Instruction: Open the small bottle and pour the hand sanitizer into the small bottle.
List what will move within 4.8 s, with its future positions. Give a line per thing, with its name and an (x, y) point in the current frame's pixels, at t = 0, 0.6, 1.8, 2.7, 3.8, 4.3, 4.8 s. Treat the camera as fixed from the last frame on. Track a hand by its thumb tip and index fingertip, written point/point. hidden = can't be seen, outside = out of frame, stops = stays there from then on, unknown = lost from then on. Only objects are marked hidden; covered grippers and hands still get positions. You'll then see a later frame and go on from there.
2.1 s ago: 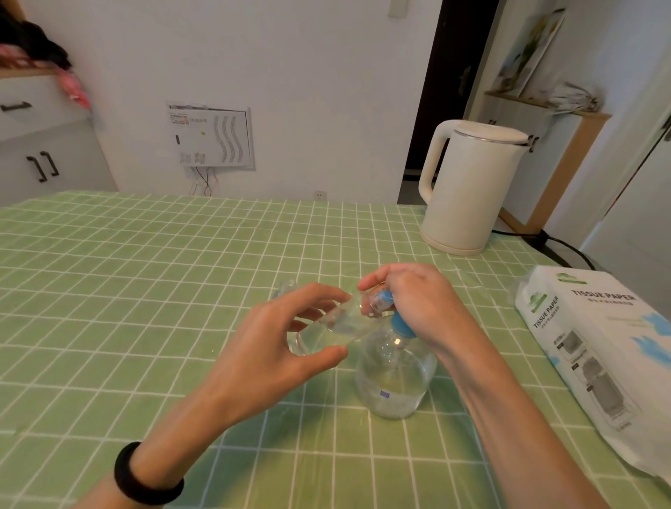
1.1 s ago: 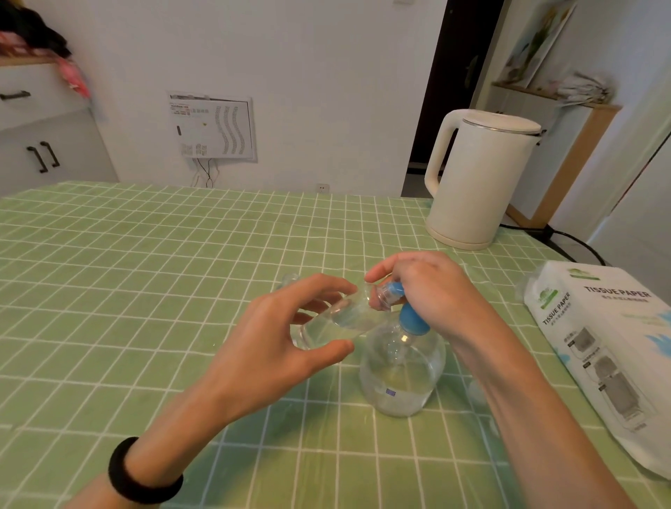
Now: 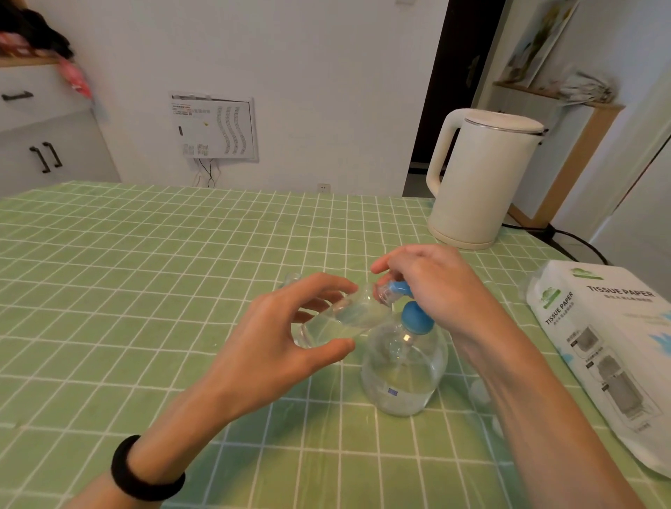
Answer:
right hand: (391, 258)/(367, 272) (416, 220)/(390, 245) (431, 262)/(378, 311) (426, 274)/(399, 329) (425, 271)/(398, 329) (427, 265)/(395, 325) (420, 276)/(405, 337)

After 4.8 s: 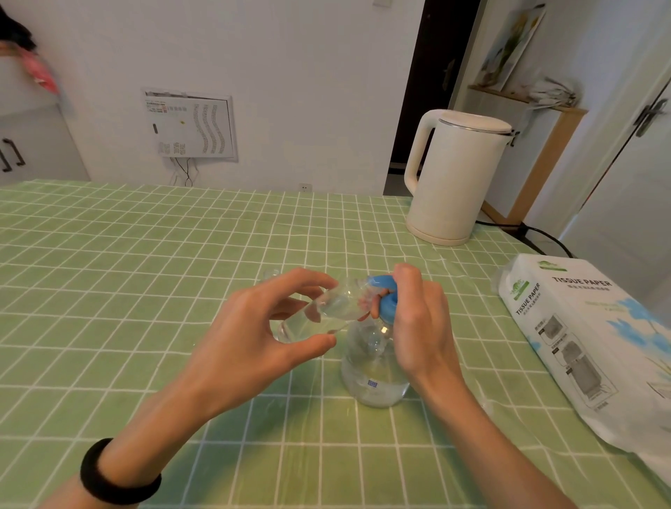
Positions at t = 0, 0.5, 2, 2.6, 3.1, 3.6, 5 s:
right hand: (396, 269)/(382, 328) (395, 275)/(379, 321) (403, 259)/(371, 321) (399, 264)/(378, 325) (398, 273)/(382, 326) (399, 271)/(380, 322) (389, 269)/(373, 309)

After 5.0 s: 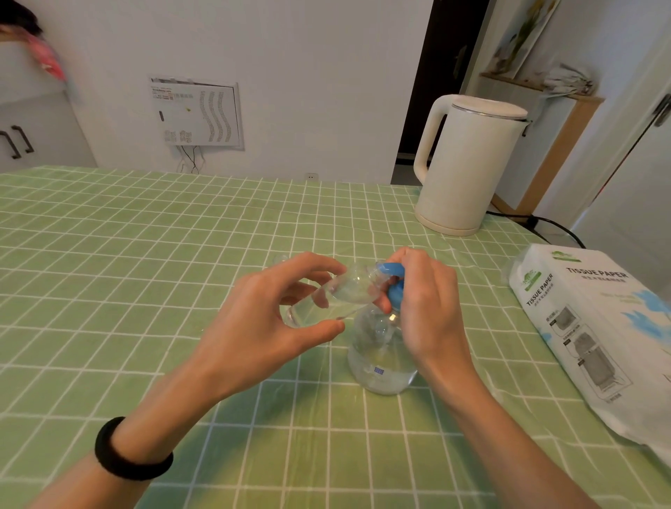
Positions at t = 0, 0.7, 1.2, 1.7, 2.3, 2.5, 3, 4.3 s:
right hand: (401, 256)/(383, 297) (403, 256)/(385, 289) (402, 258)/(387, 301) (403, 255)/(386, 306) (405, 254)/(391, 305) (403, 260)/(391, 306) (413, 243)/(366, 300) (414, 244)/(376, 305)

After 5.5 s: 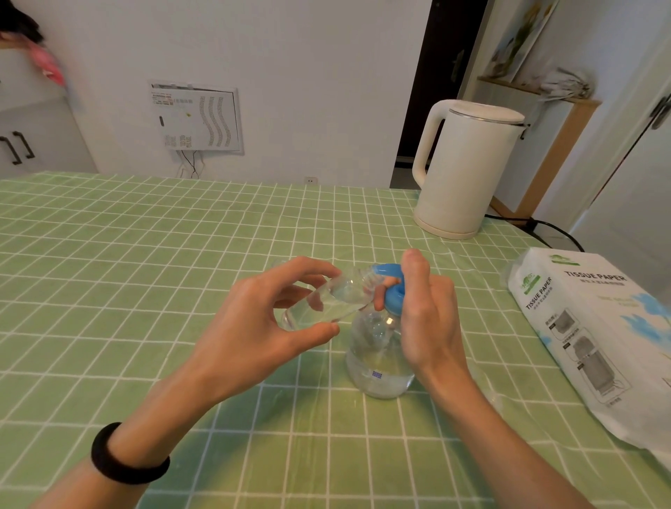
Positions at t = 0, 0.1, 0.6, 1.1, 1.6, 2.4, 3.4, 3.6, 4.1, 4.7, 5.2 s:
left hand: (337, 327)/(338, 271) (339, 327)/(339, 269) (339, 326)/(340, 270) (344, 327)/(342, 271) (342, 328)/(342, 271) (341, 323)/(348, 254) stops
right hand: (414, 249)/(374, 312) (408, 255)/(380, 315) (414, 250)/(375, 311) (412, 255)/(381, 313) (408, 265)/(382, 310) (410, 251)/(383, 311) (407, 263)/(386, 308) (411, 250)/(381, 311) (405, 256)/(376, 310) (399, 223)/(377, 242) (388, 257)/(369, 277)

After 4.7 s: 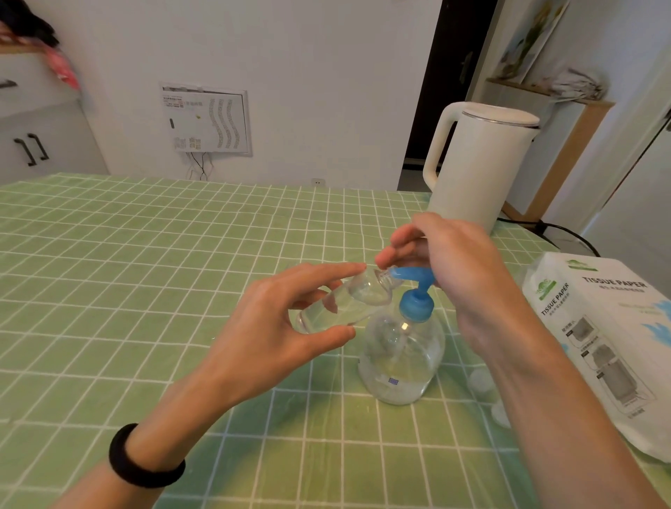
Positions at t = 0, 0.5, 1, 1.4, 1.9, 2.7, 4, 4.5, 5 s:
right hand: (415, 227)/(393, 246) (402, 261)/(383, 281) (399, 250)/(382, 273) (400, 280)/(399, 302) (395, 269)/(372, 287) (399, 259)/(377, 269) (406, 257)/(384, 270) (422, 252)/(424, 308) (423, 258)/(423, 319)

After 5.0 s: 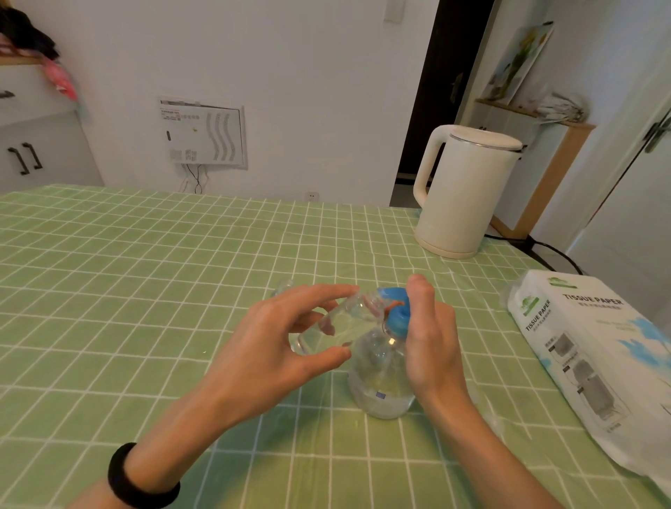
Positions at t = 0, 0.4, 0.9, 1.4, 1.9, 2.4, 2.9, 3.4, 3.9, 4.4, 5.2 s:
left hand: (349, 351)/(357, 286) (348, 350)/(355, 283) (348, 351)/(356, 284) (347, 349)/(356, 284) (347, 350)/(355, 282) (346, 349)/(355, 283) (343, 347)/(351, 284) (342, 348)/(353, 284) (340, 349)/(351, 285) (338, 353)/(350, 292) (328, 351)/(342, 296)
right hand: (409, 276)/(409, 335) (414, 272)/(410, 338) (410, 280)/(415, 339) (410, 284)/(411, 341) (409, 284)/(412, 343) (409, 282)/(398, 340) (414, 275)/(376, 333) (415, 271)/(379, 337) (415, 273)/(377, 336) (410, 278)/(386, 346) (415, 282)/(369, 323)

